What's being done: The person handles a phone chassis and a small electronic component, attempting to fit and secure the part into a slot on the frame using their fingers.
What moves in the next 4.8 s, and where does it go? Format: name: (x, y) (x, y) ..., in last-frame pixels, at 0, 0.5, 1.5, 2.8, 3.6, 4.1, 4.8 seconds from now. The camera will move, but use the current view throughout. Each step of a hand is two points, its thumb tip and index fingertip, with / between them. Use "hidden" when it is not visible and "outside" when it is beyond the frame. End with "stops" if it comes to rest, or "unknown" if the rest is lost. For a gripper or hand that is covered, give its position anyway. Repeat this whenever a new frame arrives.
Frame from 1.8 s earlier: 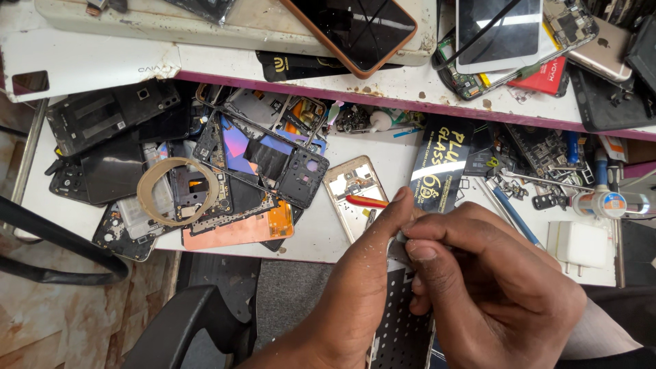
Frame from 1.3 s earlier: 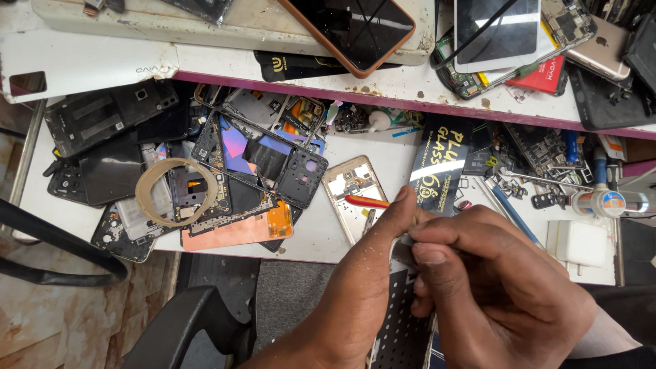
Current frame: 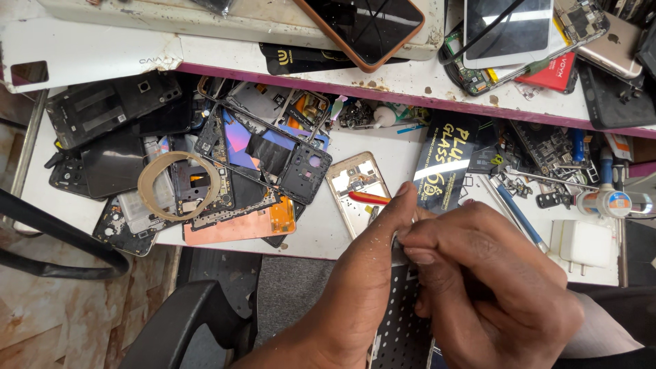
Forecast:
left hand: (402, 196)/(432, 238) (401, 193)/(434, 239) (397, 192)/(431, 241) (390, 185)/(438, 226) (384, 174)/(438, 218) (393, 186)/(430, 229) (398, 193)/(430, 239)
right hand: (415, 231)/(417, 222) (430, 236)/(428, 230) (422, 232)/(421, 226) (427, 241)/(424, 233) (416, 254)/(415, 229) (417, 258)/(410, 232) (424, 253)/(422, 234)

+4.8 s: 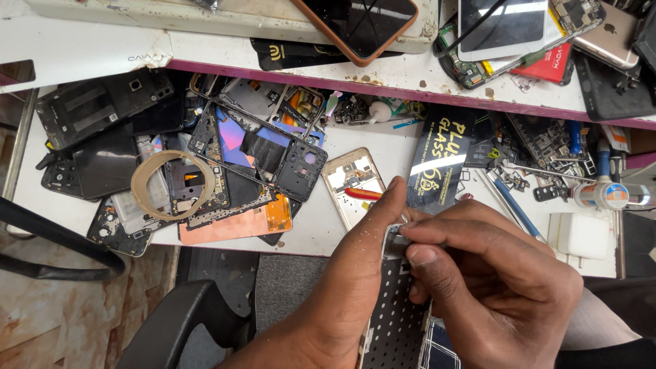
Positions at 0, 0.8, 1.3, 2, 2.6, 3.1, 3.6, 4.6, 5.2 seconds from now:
small thin grey metal piece: (398, 246) (404, 266) (393, 248) (392, 256) (386, 267) (391, 260) (387, 272) (389, 259) (416, 231)
left hand: (391, 188)/(424, 233) (390, 186)/(431, 230) (393, 182)/(432, 225) (390, 191)/(425, 235) (377, 187)/(441, 218) (388, 192)/(436, 198) (359, 166)/(451, 226) (362, 164)/(461, 224) (369, 192)/(420, 216)
right hand: (418, 248)/(415, 228) (417, 253)/(408, 241) (409, 251)/(407, 231) (407, 258)/(401, 238) (394, 270)/(398, 246) (407, 266)/(410, 239) (401, 273)/(409, 251) (406, 254)/(406, 234) (438, 228)/(441, 204)

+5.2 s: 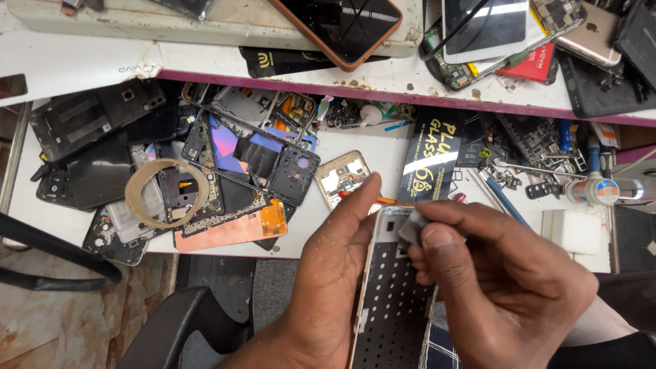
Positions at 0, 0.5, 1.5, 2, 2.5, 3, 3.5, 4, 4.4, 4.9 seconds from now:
phone chassis with perforated black panel: (398, 295) (402, 285) (402, 289) (403, 291) (396, 285) (386, 276) (391, 271) (395, 277) (397, 280) (398, 282)
small thin grey metal piece: (412, 229) (402, 235) (395, 246) (411, 228) (420, 234) (409, 230) (399, 226) (390, 223) (386, 225) (391, 228)
left hand: (364, 191)/(416, 214) (371, 185)/(432, 188) (376, 195)/(412, 182) (380, 191)/(434, 192) (375, 197)/(434, 209) (373, 189)/(414, 176) (346, 173)/(437, 193) (361, 185)/(424, 197) (359, 185)/(416, 188) (361, 190)/(418, 192)
right hand: (434, 225)/(436, 202) (421, 234)/(429, 209) (410, 241)/(412, 222) (431, 229)/(433, 205) (410, 245)/(426, 194) (401, 251)/(392, 248) (468, 199)/(517, 159) (410, 241)/(405, 208) (400, 234)/(395, 206) (406, 237)/(409, 211)

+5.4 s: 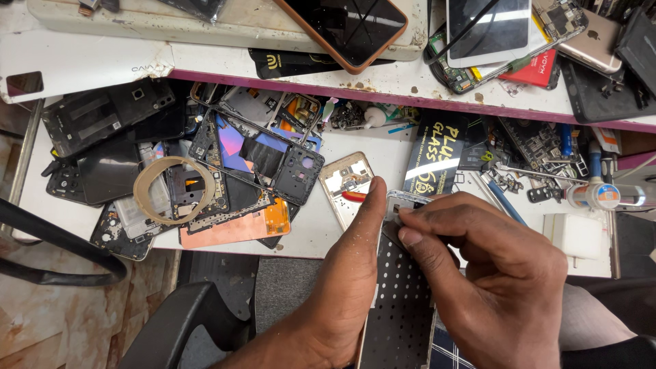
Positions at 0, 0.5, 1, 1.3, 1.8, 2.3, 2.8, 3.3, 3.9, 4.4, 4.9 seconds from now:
small thin grey metal piece: (393, 230) (394, 233) (392, 230) (394, 228) (392, 230) (402, 233) (394, 233) (406, 239) (397, 243) (399, 240) (396, 245)
left hand: (364, 193)/(411, 193) (365, 196)/(418, 193) (362, 190)/(419, 192) (365, 191)/(413, 183) (363, 195)/(400, 183) (368, 193)/(421, 190) (367, 190)/(413, 184) (368, 195)/(415, 187) (368, 199)/(413, 190) (370, 196)/(416, 188) (369, 188)/(422, 183)
right hand: (410, 236)/(407, 223) (411, 240)/(414, 214) (408, 231)/(399, 213) (411, 230)/(405, 209) (409, 231)/(399, 212) (422, 226)/(415, 210) (410, 234)/(406, 214) (424, 231)/(421, 214) (416, 238)/(412, 222) (415, 237)/(413, 221) (411, 242)/(406, 228)

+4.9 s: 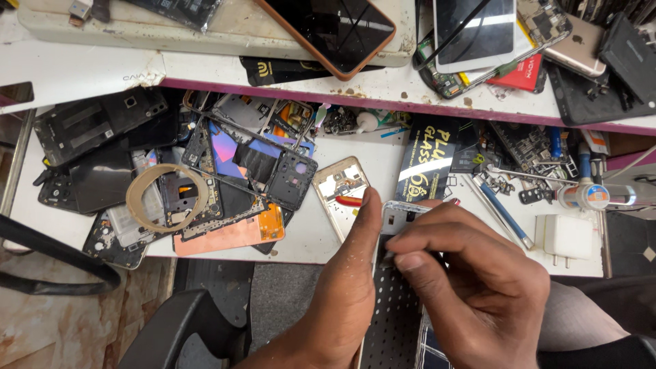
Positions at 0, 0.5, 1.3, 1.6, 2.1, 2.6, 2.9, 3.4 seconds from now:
left hand: (361, 201)/(414, 194) (360, 204)/(402, 191) (357, 201)/(397, 185) (357, 204)/(385, 181) (362, 202)/(407, 190) (363, 203)/(416, 195) (364, 202)/(410, 199) (370, 193)/(426, 212)
right hand: (403, 254)/(398, 240) (407, 245)/(405, 231) (409, 243)/(406, 230) (400, 245)/(402, 235) (413, 244)/(414, 231) (405, 245)/(407, 237) (399, 252)/(401, 242) (450, 239)/(431, 215)

